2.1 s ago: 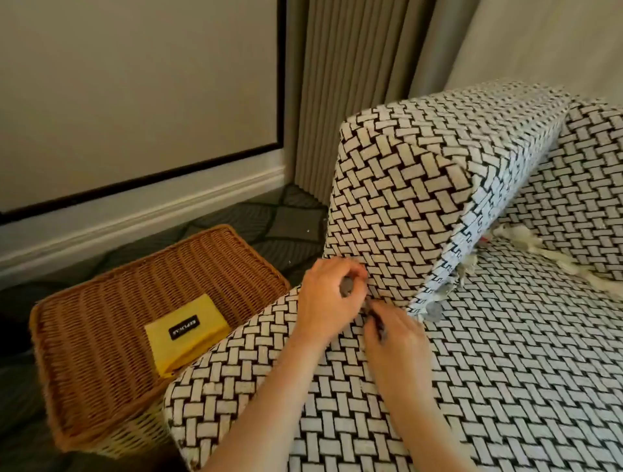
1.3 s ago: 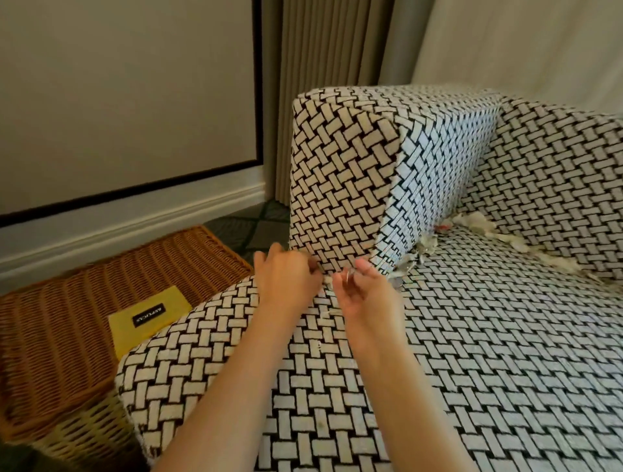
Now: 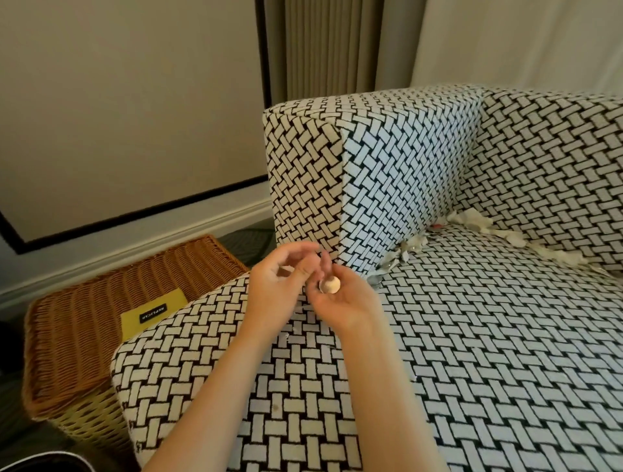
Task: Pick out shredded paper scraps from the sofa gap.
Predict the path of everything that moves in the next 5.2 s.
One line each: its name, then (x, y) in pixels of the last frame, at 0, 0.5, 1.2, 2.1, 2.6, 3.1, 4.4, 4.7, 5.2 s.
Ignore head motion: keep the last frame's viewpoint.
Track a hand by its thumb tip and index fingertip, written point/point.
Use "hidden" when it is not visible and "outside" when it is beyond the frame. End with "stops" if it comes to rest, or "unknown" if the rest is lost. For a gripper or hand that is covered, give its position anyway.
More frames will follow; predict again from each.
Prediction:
yellow zip pouch: (153, 314) (153, 314) (153, 314) (153, 314) (153, 314) (167, 308) (193, 290) (185, 296) (236, 342)
handful of silver coins: (330, 284) (364, 282) (414, 278) (261, 291) (238, 284) (218, 279) hidden hidden hidden
left hand: (318, 255)/(323, 245) (334, 284)/(343, 272) (355, 273)/(358, 265) (259, 270)/(267, 265) (165, 305)/(173, 279) (158, 321)/(157, 303) (184, 253)/(194, 257) (177, 250)/(189, 263) (275, 305)/(250, 313)
right hand: (328, 262)/(313, 252) (373, 274)/(375, 272) (408, 268)/(405, 270) (251, 274)/(234, 270) (202, 260)/(187, 258) (202, 261)/(191, 258) (224, 250)/(214, 265) (212, 243)/(191, 247) (253, 290)/(259, 280)

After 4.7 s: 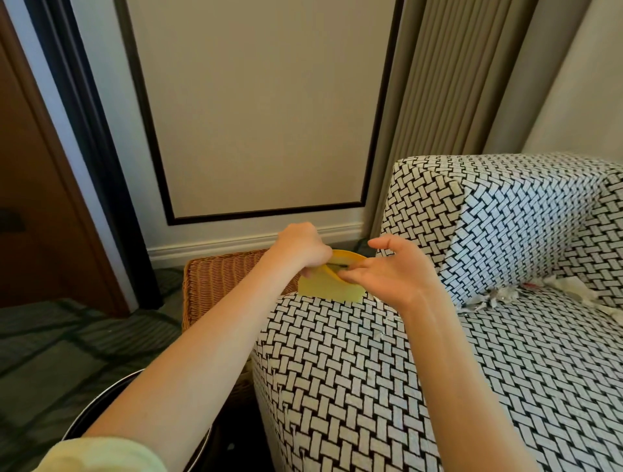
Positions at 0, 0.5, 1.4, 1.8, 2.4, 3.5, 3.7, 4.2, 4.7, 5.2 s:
yellow zip pouch: (331, 278) (352, 322) (355, 352) stops
wad of white paper scraps: hidden hidden (389, 293) (397, 293) (403, 299) (393, 314) (392, 314) (388, 310) (385, 305) (387, 302)
left hand: (319, 248)/(321, 259) (382, 305)/(359, 307) (408, 308)/(386, 278) (410, 302)/(397, 286) (397, 281)/(408, 276) (396, 324)/(394, 307) (406, 310)/(403, 314) (442, 324)/(420, 312) (392, 291)/(402, 298) (408, 275)/(407, 278)
right hand: (360, 248)/(333, 247) (366, 290)/(367, 285) (408, 311)/(402, 304) (410, 313)/(399, 306) (438, 312)/(433, 315) (466, 311)/(459, 315) (474, 303)/(462, 303) (467, 298)/(460, 294) (452, 320)/(446, 320) (396, 276)/(393, 279)

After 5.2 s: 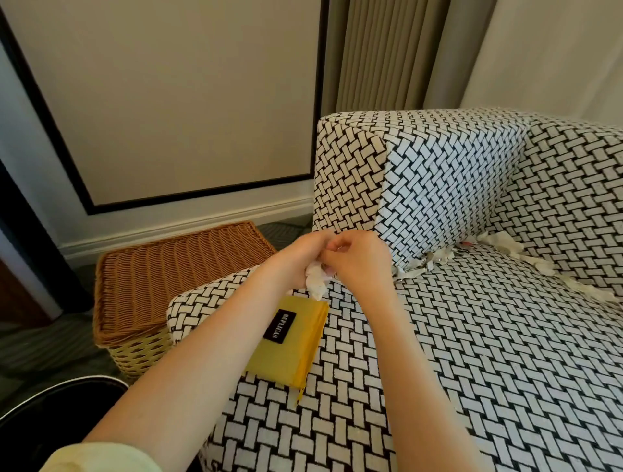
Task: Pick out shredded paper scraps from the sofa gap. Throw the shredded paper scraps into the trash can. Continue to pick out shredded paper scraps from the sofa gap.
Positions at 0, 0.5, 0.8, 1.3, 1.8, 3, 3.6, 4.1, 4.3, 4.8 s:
wad of white paper scraps: (315, 279) (222, 254) (127, 265) (44, 411) outside hidden hidden hidden hidden hidden
left hand: (339, 247)/(338, 250) (234, 221)/(233, 227) (148, 241)/(156, 247) (42, 391)/(47, 378) (49, 391)/(62, 392) (320, 259)/(323, 263) (318, 274)/(322, 279) (406, 283)/(399, 282) (400, 279)/(403, 284) (399, 274)/(403, 279)
right hand: (324, 250)/(321, 254) (207, 273)/(221, 219) (113, 281)/(124, 243) (58, 401)/(42, 405) (86, 405)/(84, 408) (323, 274)/(325, 268) (322, 280)/(325, 274) (403, 273)/(407, 257) (411, 267)/(407, 265) (407, 269)/(405, 268)

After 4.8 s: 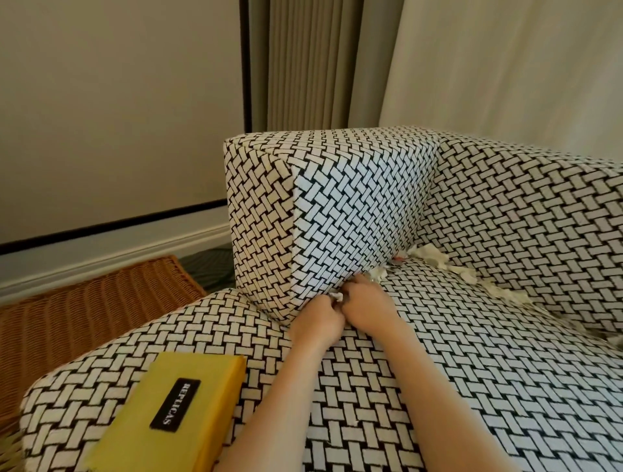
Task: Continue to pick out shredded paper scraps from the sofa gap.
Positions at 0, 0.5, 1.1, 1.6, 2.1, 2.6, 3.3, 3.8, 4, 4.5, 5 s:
wide cream paper strip: (337, 297) (341, 290) (353, 283) (361, 284) (366, 299) (376, 305) (373, 342) stops
left hand: (333, 303)/(339, 307) (341, 299)/(342, 299) (348, 286)/(354, 289) (351, 288)/(356, 267) (348, 293)/(361, 283) (356, 298)/(366, 285) (351, 297)/(338, 306) (347, 287)/(340, 294) (353, 287)/(354, 282) (360, 284)/(358, 286) (358, 285)/(358, 297)
right hand: (341, 296)/(341, 293) (343, 295)/(339, 295) (350, 289)/(346, 285) (358, 282)/(357, 282) (354, 291)/(342, 282) (363, 299)/(357, 291) (357, 279)/(367, 272) (358, 283)/(366, 279) (359, 289)/(357, 292) (361, 279)/(351, 281) (378, 258)/(371, 261)

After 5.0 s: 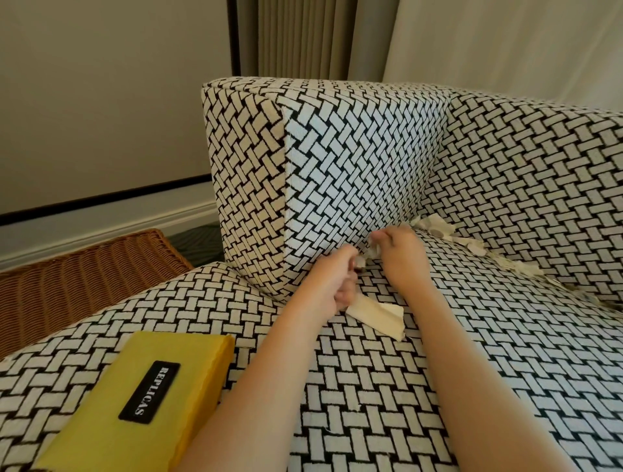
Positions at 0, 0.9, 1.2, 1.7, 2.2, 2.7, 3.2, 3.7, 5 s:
yellow zip pouch: (143, 401) (143, 401) (143, 401) (143, 401) (143, 401) (143, 401) (143, 401) (167, 368) (199, 299)
small stack of silver coins: (356, 263) (349, 273) hidden hidden hidden hidden hidden hidden hidden
left hand: (359, 256)/(359, 268) (350, 258)/(364, 257) (336, 259)/(336, 267) (306, 296)/(303, 293) (313, 290)/(310, 286) (313, 292)/(310, 285) (301, 296)/(300, 283) (232, 296)/(198, 306) (226, 271)/(244, 271)
right hand: (380, 228)/(372, 232) (356, 234)/(350, 246) (362, 245)/(349, 237) (337, 273)/(325, 282) (334, 283)/(326, 274) (330, 281)/(328, 277) (311, 263)/(314, 272) (211, 306)/(216, 327) (224, 259)/(225, 278)

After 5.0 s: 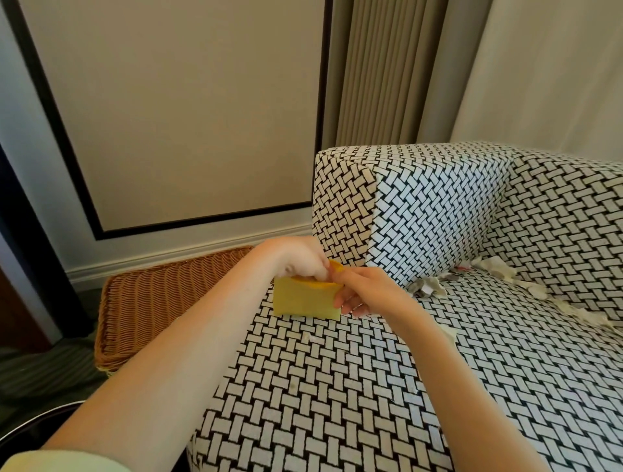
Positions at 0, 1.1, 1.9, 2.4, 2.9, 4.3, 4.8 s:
yellow zip pouch: (307, 294) (317, 282) stops
wide cream paper strip: (449, 334) (449, 334) (405, 322) (416, 311) (404, 315) stops
crumpled paper scrap: (428, 287) (417, 287) (437, 278) (409, 285) (396, 303) stops
left hand: (324, 278)/(335, 280) (381, 307)/(396, 309) (399, 284)/(412, 281) (408, 277)/(417, 284) (398, 275)/(405, 279) (402, 275)/(406, 279) (403, 275)/(406, 281)
right hand: (325, 269)/(322, 283) (410, 300)/(407, 279) (446, 278)/(440, 268) (403, 300)/(394, 294) (398, 292)/(430, 273) (410, 284)/(425, 273) (428, 279)/(438, 271)

